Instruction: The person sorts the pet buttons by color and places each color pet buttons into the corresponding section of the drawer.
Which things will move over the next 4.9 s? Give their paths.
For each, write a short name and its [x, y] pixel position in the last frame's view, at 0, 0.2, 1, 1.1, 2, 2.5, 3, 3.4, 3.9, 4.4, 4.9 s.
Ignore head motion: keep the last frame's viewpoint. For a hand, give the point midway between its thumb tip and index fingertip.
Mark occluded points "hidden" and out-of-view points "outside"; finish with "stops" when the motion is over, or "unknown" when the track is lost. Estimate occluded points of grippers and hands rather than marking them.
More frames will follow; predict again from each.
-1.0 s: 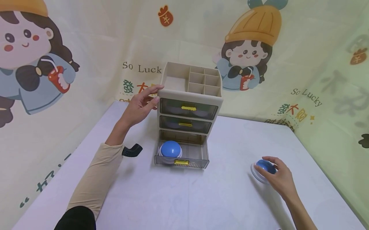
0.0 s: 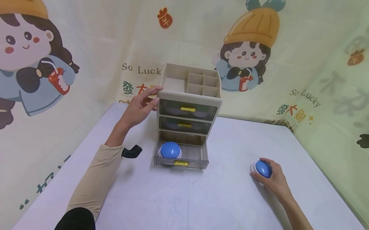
blue pet button with white base: [262, 169] [263, 167] [253, 166] [252, 166] [239, 166] [235, 160] [230, 156] [227, 155] [220, 152] [213, 150] [204, 148]
right hand: [258, 167] [260, 166] [249, 164] [247, 164] [233, 166] [229, 159] [224, 156] [222, 154] [215, 152] [207, 149] [198, 149]

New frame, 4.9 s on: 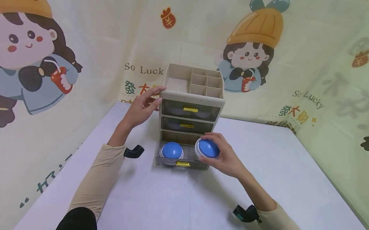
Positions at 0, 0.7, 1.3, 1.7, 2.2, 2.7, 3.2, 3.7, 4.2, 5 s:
blue pet button with white base: [207, 149] [200, 148] [196, 147] stops
right hand: [200, 150] [193, 149] [188, 149] [188, 149] [191, 144] [187, 150] [182, 160] [180, 169] [176, 174] [176, 170]

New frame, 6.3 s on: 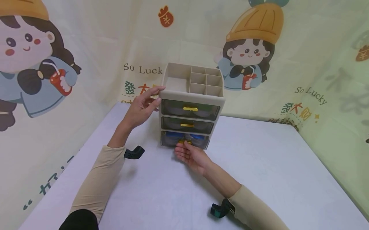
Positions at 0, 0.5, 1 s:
right hand: [179, 145] [180, 141] [189, 147]

